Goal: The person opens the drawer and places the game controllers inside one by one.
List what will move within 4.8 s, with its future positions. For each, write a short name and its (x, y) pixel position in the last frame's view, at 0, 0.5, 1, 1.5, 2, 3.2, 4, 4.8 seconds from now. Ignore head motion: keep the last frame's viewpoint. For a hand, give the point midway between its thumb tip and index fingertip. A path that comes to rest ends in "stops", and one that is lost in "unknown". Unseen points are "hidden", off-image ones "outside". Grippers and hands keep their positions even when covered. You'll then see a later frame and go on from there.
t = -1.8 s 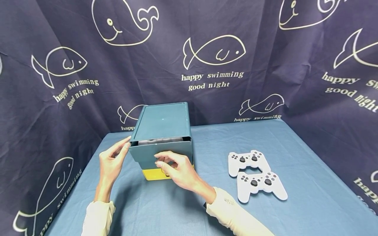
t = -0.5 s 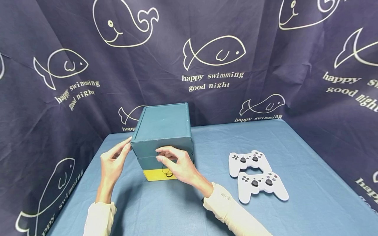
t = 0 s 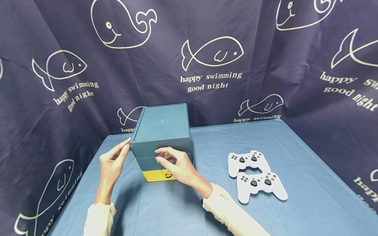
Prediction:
right hand: (159, 157) (165, 161) (169, 168) (168, 172) (165, 173) (163, 173) stops

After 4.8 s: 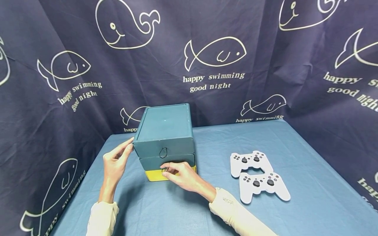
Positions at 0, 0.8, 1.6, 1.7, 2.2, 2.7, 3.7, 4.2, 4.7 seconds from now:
teal drawer with loop pull: (166, 161) (166, 167) (166, 172) (166, 173) (166, 176) (165, 179) (165, 184) stops
right hand: (165, 173) (163, 181) (164, 188) (164, 190) (163, 195) (163, 201) (161, 213) (160, 216) (161, 218)

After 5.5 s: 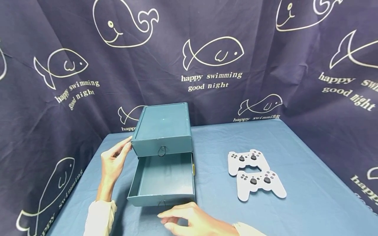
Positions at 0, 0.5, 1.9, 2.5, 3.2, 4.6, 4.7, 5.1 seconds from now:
right hand: (167, 223) (193, 214) (267, 154) (263, 159) (261, 159) (260, 157) stops

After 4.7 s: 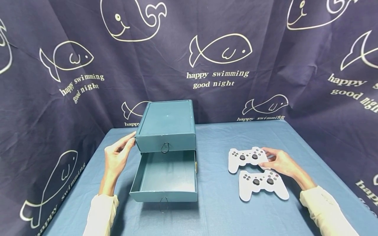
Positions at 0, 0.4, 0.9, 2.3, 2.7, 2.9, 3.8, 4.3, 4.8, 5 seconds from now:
white game controller: (249, 157) (248, 157) (250, 154) (238, 154) (230, 157) (225, 159) (203, 160) (189, 164) (181, 165) (178, 164)
right hand: (264, 157) (264, 157) (266, 155) (256, 155) (248, 159) (243, 160) (222, 162) (210, 166) (202, 166) (199, 166)

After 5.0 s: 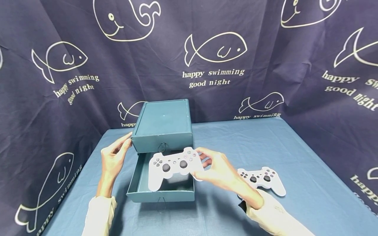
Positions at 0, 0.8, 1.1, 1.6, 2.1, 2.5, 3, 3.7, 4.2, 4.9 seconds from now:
white game controller: (174, 164) (165, 163) (162, 165) (163, 167) (161, 170) (160, 170) (160, 171) (161, 174) stops
right hand: (195, 165) (186, 164) (183, 165) (181, 167) (181, 167) (180, 168) (179, 169) (176, 164) (181, 173) (168, 214)

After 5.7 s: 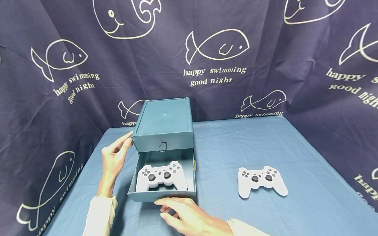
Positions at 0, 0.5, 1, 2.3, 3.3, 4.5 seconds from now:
teal drawer with loop pull: (163, 187) (163, 187) (163, 187) (164, 181) (165, 168) (166, 159)
right hand: (162, 210) (159, 210) (160, 210) (163, 198) (162, 180) (164, 169)

